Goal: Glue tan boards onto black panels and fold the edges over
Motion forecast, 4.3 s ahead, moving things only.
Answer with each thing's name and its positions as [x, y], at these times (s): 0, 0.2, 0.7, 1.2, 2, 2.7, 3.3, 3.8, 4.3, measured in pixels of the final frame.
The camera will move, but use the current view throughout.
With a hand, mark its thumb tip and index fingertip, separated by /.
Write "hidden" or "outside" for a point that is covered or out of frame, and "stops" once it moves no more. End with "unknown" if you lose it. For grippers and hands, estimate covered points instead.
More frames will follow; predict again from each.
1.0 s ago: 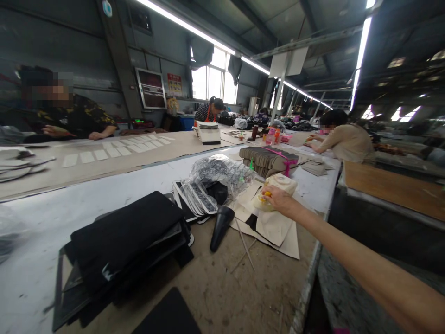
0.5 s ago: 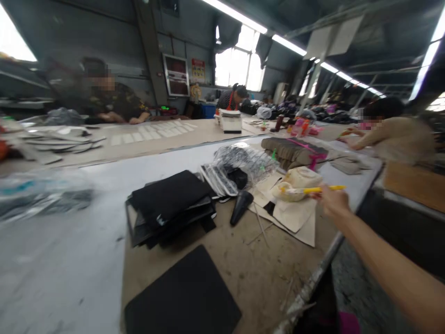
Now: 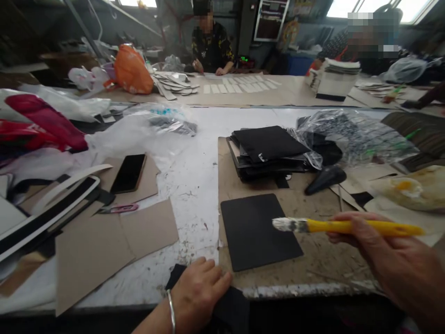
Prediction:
yellow-handled glue brush: [341, 226] [269, 216] [252, 205] [246, 204] [299, 255] [305, 208] [321, 250] [333, 263] [307, 264]
black fabric strip: [221, 299] [220, 293] [208, 271] [206, 271] [202, 282] [210, 277] [208, 276] stops
left hand: [220, 282]/[231, 279] [230, 269]/[240, 264] [223, 257]/[232, 254] [221, 256]/[230, 257] [213, 265]/[226, 262] [204, 263]/[228, 259] [210, 261]/[230, 259] [209, 263]/[229, 261] [213, 263]/[230, 261]
right hand: [357, 222]/[340, 219] [271, 210]/[268, 209] [252, 197]/[254, 198] [249, 199]/[250, 201] [303, 248]/[300, 250] [313, 209]/[309, 208] [326, 245]/[319, 247] [339, 257]/[330, 256] [316, 258]/[306, 258]

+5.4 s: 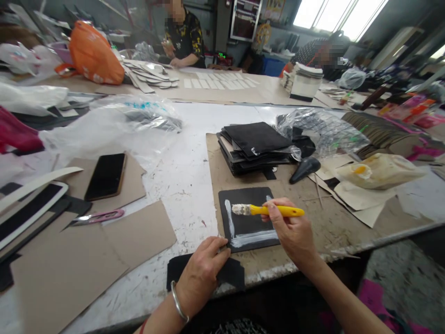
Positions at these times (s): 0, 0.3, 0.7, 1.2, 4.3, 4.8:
yellow-handled glue brush: [266, 211] [255, 220] [260, 239] [284, 238] outside outside
black fabric strip: [212, 272] [211, 271] [212, 272] [213, 271] hidden [271, 316]
right hand: [270, 205]/[265, 206] [257, 214]/[254, 217] [263, 233]/[259, 236] [287, 233]/[282, 236] outside outside

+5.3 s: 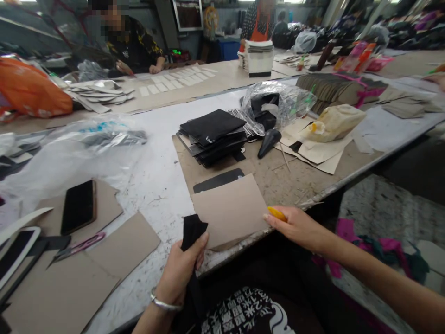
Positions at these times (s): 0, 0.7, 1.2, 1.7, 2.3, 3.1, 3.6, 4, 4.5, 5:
yellow-handled glue brush: [278, 214] [260, 199] stops
black fabric strip: [193, 237] [209, 221] [211, 221] stops
left hand: [209, 236]/[197, 260] [212, 222]/[209, 231] stops
right hand: [265, 222]/[273, 234] [253, 201]/[260, 206] stops

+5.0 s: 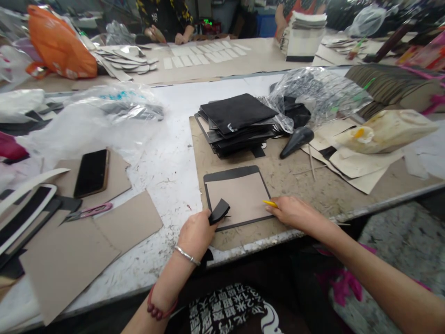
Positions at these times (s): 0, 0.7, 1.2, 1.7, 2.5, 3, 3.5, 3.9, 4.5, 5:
yellow-handled glue brush: [272, 204] [272, 204] [271, 204] [277, 193] [271, 196] [278, 188] [271, 192] [289, 196] [296, 216] [283, 206]
black rounded panel: [237, 197] [237, 197] [237, 197] [237, 197] [237, 197] [241, 196] [238, 194] [242, 195] [239, 207] [238, 209]
tan board: [238, 199] [240, 200] [238, 198] [238, 198] [238, 198] [241, 198] [239, 197] [242, 198] [240, 211] [238, 212]
black fabric strip: [218, 213] [219, 214] [223, 222] [217, 228] [213, 226] [214, 226] [215, 226] [206, 218] [192, 242] [194, 237]
left hand: [219, 218]/[213, 224] [219, 219]/[212, 222] [209, 224]/[219, 214] [206, 222]/[225, 210] [201, 227]/[214, 206] [202, 225]/[214, 207] [204, 222]/[214, 206] [204, 219]/[208, 201] [204, 214]/[211, 206] [215, 211]/[212, 213]
right hand: [268, 207]/[271, 209] [268, 206]/[272, 208] [268, 206]/[271, 207] [272, 197]/[278, 201] [270, 196]/[271, 200] [263, 190]/[268, 196] [257, 193]/[269, 200] [260, 191]/[266, 197] [266, 202]/[264, 204] [262, 206]/[265, 211]

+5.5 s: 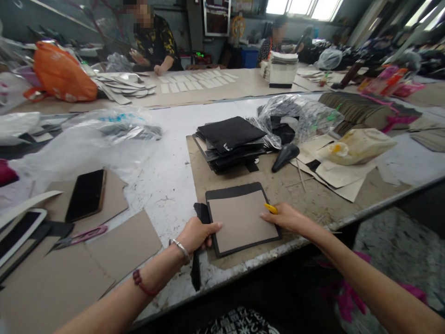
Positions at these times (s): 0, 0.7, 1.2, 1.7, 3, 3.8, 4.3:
yellow-handled glue brush: [273, 210] [267, 226] [268, 234] [296, 233] [319, 252] [294, 255] [335, 237]
black rounded panel: [242, 219] [238, 218] [238, 218] [238, 218] [238, 218] [242, 215] [249, 273]
tan board: [243, 222] [237, 220] [237, 220] [237, 220] [237, 220] [243, 218] [257, 278]
black fabric strip: [200, 227] [213, 281] [212, 281] [212, 281] [209, 277] [212, 265] hidden
left hand: [225, 222]/[211, 239] [200, 266]/[220, 252] [199, 266]/[218, 251] [196, 265]/[218, 252] [196, 262]/[215, 253] [201, 260]/[215, 250] unknown
right hand: [261, 215]/[276, 222] [273, 211]/[264, 222] [271, 219]/[268, 230] [302, 221]/[297, 231] [314, 230]/[310, 240] [276, 226]/[283, 227] [299, 230]/[302, 230]

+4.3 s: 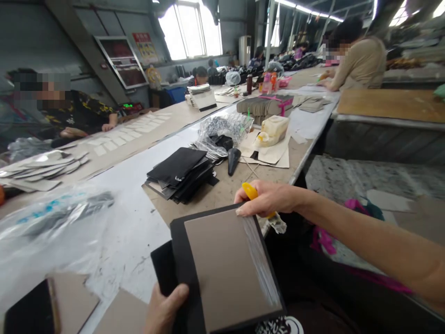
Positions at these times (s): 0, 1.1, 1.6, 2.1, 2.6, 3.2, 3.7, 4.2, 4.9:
yellow-handled glue brush: [260, 204] [267, 226] [278, 235] [268, 223] [268, 226] [269, 230] [270, 235] [272, 248] [259, 190]
black rounded panel: [226, 269] [231, 258] [234, 258] [240, 262] [226, 254] [226, 250] [228, 252] [219, 243] [221, 237]
tan board: [232, 268] [234, 254] [238, 254] [243, 259] [229, 251] [229, 247] [231, 248] [224, 242] [224, 236]
black fabric strip: hidden hidden hidden hidden hidden hidden hidden [196, 305] [216, 279]
right hand: [239, 214]/[244, 212] [254, 233]/[268, 236] [256, 227]/[264, 235] [244, 209]/[256, 220] [240, 206]/[253, 217] [241, 211]/[254, 220] [242, 214]/[256, 225] [238, 225]/[251, 232] [245, 190]/[250, 199]

